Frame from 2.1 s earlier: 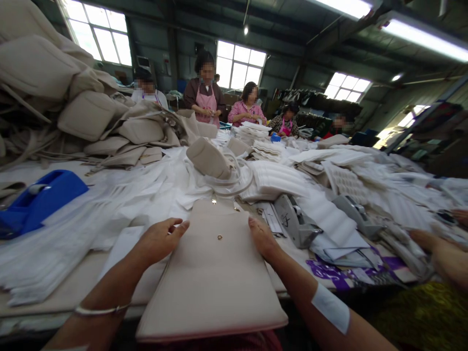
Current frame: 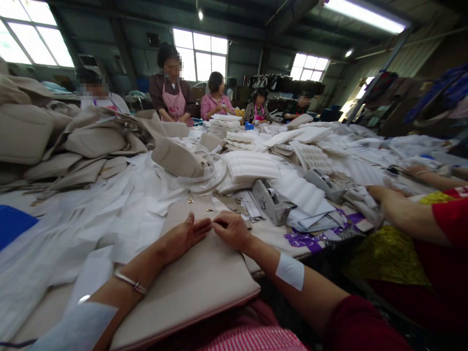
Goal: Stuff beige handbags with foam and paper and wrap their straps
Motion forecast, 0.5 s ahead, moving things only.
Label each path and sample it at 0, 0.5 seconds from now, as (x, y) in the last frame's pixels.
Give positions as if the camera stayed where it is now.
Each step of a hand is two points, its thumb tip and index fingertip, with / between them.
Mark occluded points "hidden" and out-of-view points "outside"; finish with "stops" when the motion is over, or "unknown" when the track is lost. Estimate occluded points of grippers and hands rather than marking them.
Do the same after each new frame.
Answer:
left hand: (193, 213)/(213, 221) (215, 259)/(225, 237)
right hand: (215, 225)/(213, 228) (280, 252)/(281, 258)

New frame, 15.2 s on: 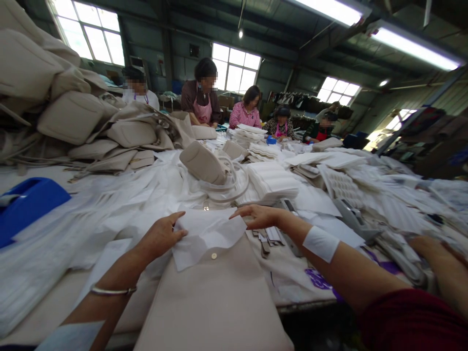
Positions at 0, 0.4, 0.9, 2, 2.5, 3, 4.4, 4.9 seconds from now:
white tissue paper sheet: (207, 235) (208, 235) (210, 235) (210, 247) (203, 251) (209, 253) (213, 256) (212, 258)
left hand: (185, 229)/(184, 213) (186, 230)/(184, 213) (187, 231)/(183, 214) (188, 237)/(194, 215) (188, 230)/(189, 212) (217, 254)/(220, 230) (217, 276)/(221, 242) (227, 265)/(230, 235)
right hand: (246, 227)/(230, 220) (234, 216)/(227, 218) (251, 223)/(240, 225) (206, 230)/(200, 224) (198, 261)/(198, 236) (214, 249)/(214, 233) (216, 254)/(213, 234) (215, 257)/(209, 235)

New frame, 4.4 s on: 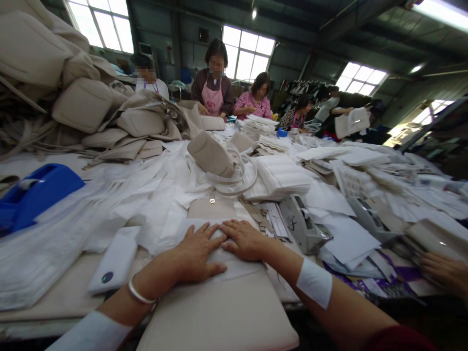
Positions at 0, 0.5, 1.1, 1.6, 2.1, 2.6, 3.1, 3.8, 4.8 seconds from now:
beige flap handbag with gold clasp: (216, 286) (216, 286) (216, 286) (216, 286) (216, 286) (216, 286) (216, 286) (209, 291) (210, 295)
left hand: (223, 269)/(227, 235) (233, 259)/(237, 229) (231, 259)/(234, 234) (232, 258)/(234, 233) (230, 254)/(233, 234) (231, 260)/(233, 234) (230, 262)/(232, 233) (229, 261)/(232, 233) (205, 310)/(217, 278)
right hand: (222, 247)/(219, 227) (221, 250)/(215, 228) (239, 238)/(235, 225) (238, 221)/(237, 211) (289, 211)/(286, 205) (265, 211)/(261, 210) (207, 206)/(212, 198) (214, 210)/(221, 214) (210, 244)/(219, 251)

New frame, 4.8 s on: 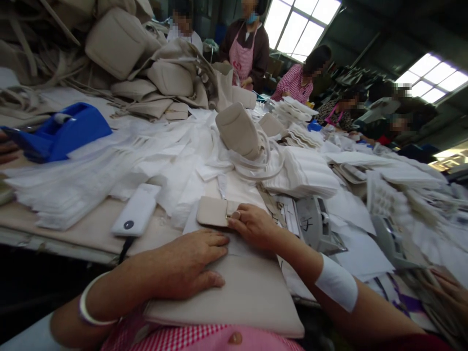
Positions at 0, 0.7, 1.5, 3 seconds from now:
left hand: (222, 283)/(234, 256) (218, 281)/(230, 262) (216, 281)/(227, 264) (213, 281)/(227, 260)
right hand: (230, 223)/(236, 231) (229, 239)/(229, 234) (234, 221)/(235, 233) (232, 230)/(234, 240)

